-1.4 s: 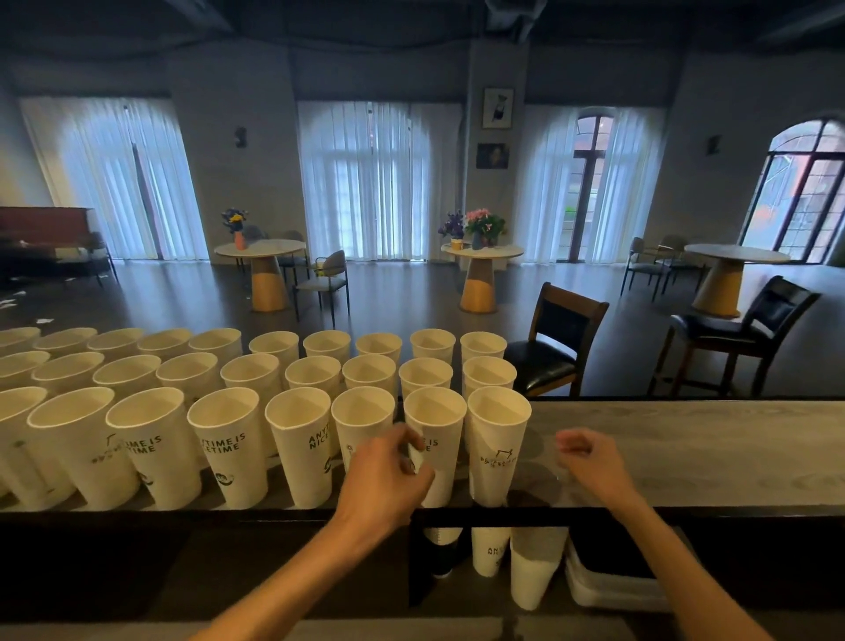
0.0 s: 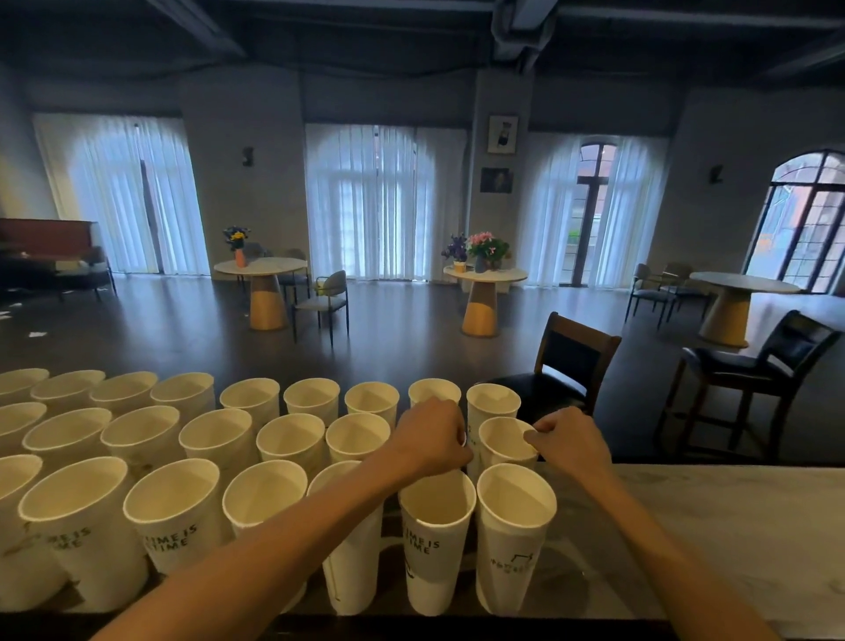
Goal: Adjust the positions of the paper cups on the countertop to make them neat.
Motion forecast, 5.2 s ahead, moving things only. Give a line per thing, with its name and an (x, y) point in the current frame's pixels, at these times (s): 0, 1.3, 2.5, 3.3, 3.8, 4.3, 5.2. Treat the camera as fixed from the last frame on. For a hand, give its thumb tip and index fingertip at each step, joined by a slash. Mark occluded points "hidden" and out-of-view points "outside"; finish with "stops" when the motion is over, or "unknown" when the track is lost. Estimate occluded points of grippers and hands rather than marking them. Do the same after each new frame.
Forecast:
left hand: (471, 442)/(463, 439) (401, 375)/(403, 366) (332, 349)/(333, 338) (133, 387)/(145, 384) (158, 413)/(181, 389) (39, 430)/(47, 425) outside
right hand: (526, 433)/(527, 446) (495, 395)/(506, 383) (495, 385)/(500, 392) (250, 393)/(252, 392) (208, 418)/(225, 398) (81, 452)/(108, 438) outside/(52, 445)

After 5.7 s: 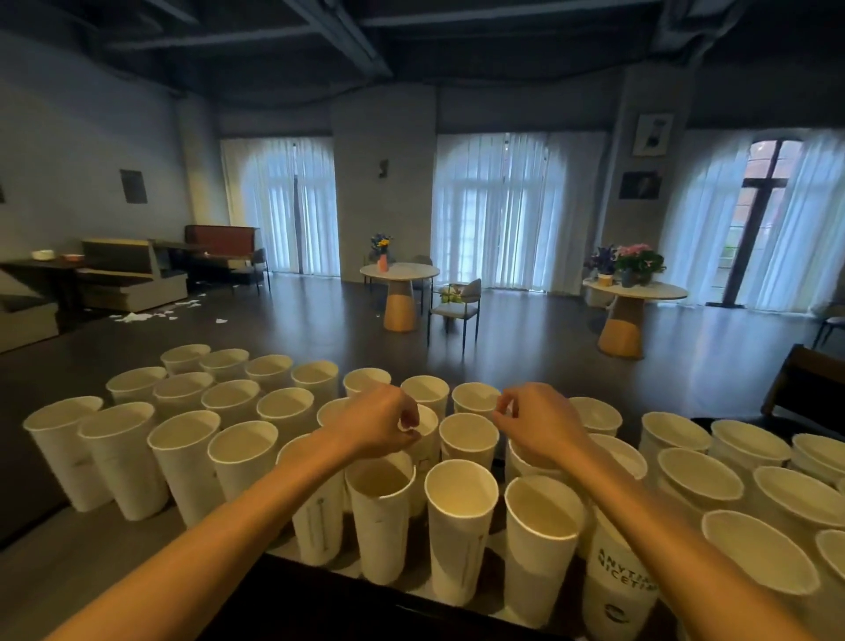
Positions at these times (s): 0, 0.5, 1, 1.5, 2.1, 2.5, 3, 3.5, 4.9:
white paper cup: (234, 403) (234, 403) (234, 403) (234, 403) (234, 403) (234, 403) (234, 403) (234, 403) (216, 398)
left hand: (421, 429)/(422, 417) (423, 434)/(424, 431) (417, 440)/(403, 440) (406, 499)/(404, 490) (410, 498)/(404, 489) (337, 447)/(326, 441) (304, 481)/(310, 471) (275, 463)/(269, 451) (136, 415)/(128, 413)
right hand: (487, 410)/(493, 411) (471, 417)/(486, 423) (460, 439)/(486, 443) (466, 471)/(482, 467) (469, 467)/(488, 463) (424, 412)/(440, 419) (344, 403)/(356, 400) (332, 410)/(338, 400) (216, 395)/(208, 385)

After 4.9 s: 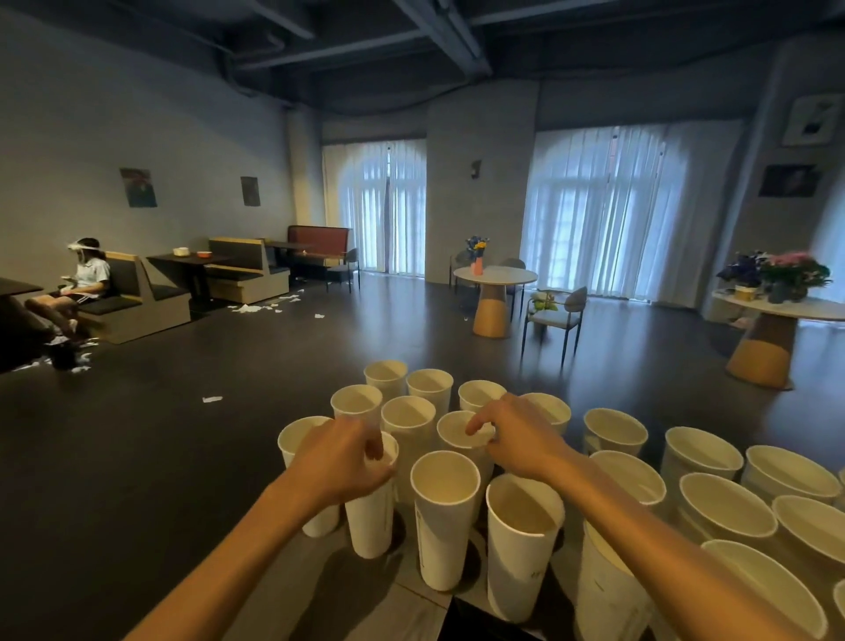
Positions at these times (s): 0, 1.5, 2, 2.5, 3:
left hand: (399, 456)/(389, 451) (408, 444)/(396, 437) (429, 416)/(424, 401) (625, 462)/(628, 460) (651, 438)/(632, 439)
right hand: (477, 440)/(461, 424) (480, 443)/(470, 440) (489, 438)/(479, 420) (718, 510)/(700, 491) outside

